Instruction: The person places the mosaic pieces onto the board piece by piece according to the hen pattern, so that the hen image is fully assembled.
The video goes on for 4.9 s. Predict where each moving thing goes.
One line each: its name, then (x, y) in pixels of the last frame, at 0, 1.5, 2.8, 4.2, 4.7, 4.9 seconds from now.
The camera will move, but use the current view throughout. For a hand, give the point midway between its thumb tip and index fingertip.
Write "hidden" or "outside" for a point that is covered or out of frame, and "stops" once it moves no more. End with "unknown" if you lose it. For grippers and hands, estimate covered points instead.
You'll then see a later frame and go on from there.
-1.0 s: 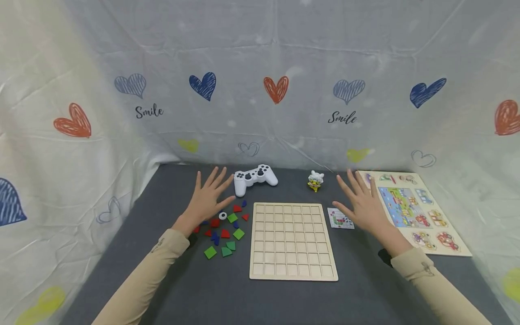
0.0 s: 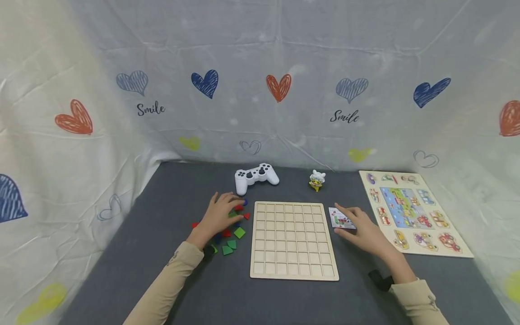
small red triangle piece: (247, 217) (247, 215) (262, 221) stops
left hand: (242, 209) (249, 216) (262, 227) (249, 219) (241, 213) (239, 211)
right hand: (333, 218) (327, 241) stops

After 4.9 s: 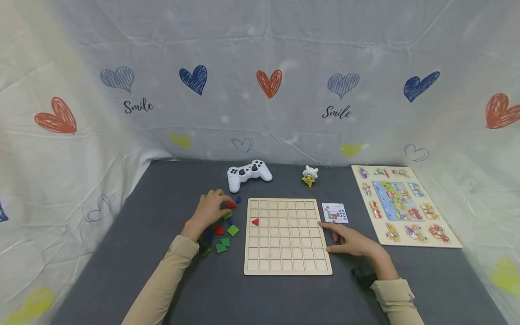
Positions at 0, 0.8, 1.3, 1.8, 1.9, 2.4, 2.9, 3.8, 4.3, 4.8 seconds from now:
red quarter-circle piece: (231, 205) (232, 205) (234, 204) (238, 204) (240, 205) (250, 208) (256, 211) (264, 213) stops
left hand: (232, 209) (230, 205) (231, 205) (236, 205) (238, 206) (248, 209) (254, 212) (260, 216) (259, 215) (249, 213)

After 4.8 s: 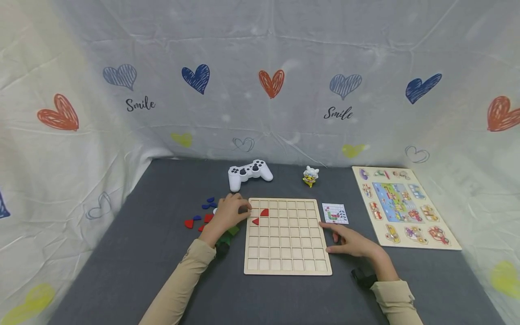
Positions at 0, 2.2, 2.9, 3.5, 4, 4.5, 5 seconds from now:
round white eye piece: (215, 211) (222, 211) (238, 215) (250, 217) (259, 219) (261, 220) (264, 221)
left hand: (249, 213) (221, 213) (238, 217) (252, 221) (259, 221) (257, 219) (259, 223)

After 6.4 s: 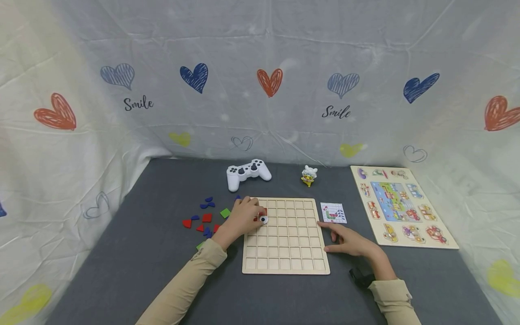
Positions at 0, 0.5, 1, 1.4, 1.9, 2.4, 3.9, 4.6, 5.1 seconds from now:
light green square piece: (225, 213) (225, 213) (225, 213) (225, 213) (225, 213) (225, 213) (228, 213) (244, 220) (253, 226)
left hand: (264, 220) (263, 220) (262, 220) (260, 218) (250, 217) (234, 216) (224, 214) (240, 221) (250, 227)

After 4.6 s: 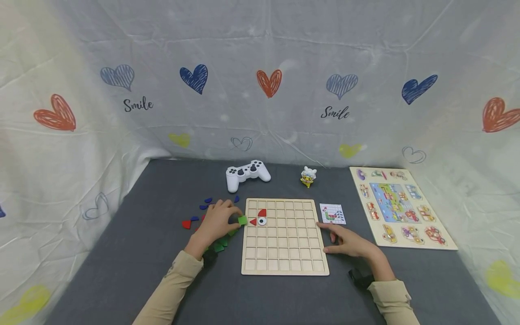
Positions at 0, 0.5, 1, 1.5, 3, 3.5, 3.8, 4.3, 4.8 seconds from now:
light green square piece: (243, 220) (252, 226) (260, 230) stops
light green square piece: (232, 232) (232, 232) (232, 232) (232, 232) (232, 232) (232, 232) (231, 229) (234, 228) (244, 232)
left hand: (240, 222) (250, 228) (257, 231) (259, 231) (232, 231) (229, 230) (228, 230) (231, 228) (241, 233)

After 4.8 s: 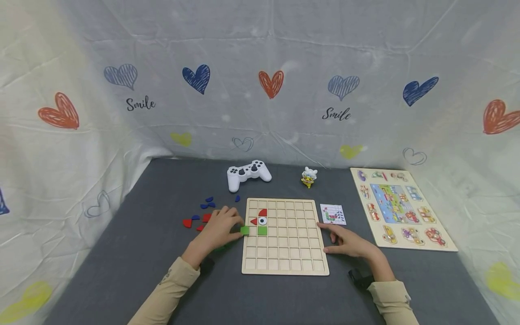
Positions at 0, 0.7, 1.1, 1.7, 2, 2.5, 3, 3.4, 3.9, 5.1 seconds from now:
light green square piece: (245, 231) (258, 237) (261, 240) stops
dark green quarter-circle piece: (224, 241) (224, 241) (224, 241) (224, 241) (224, 241) (224, 241) (224, 241) (224, 241) (224, 241) (239, 242)
left hand: (242, 233) (256, 239) (258, 242) (260, 243) (260, 243) (256, 242) (241, 239) (230, 239) (222, 239) (237, 243)

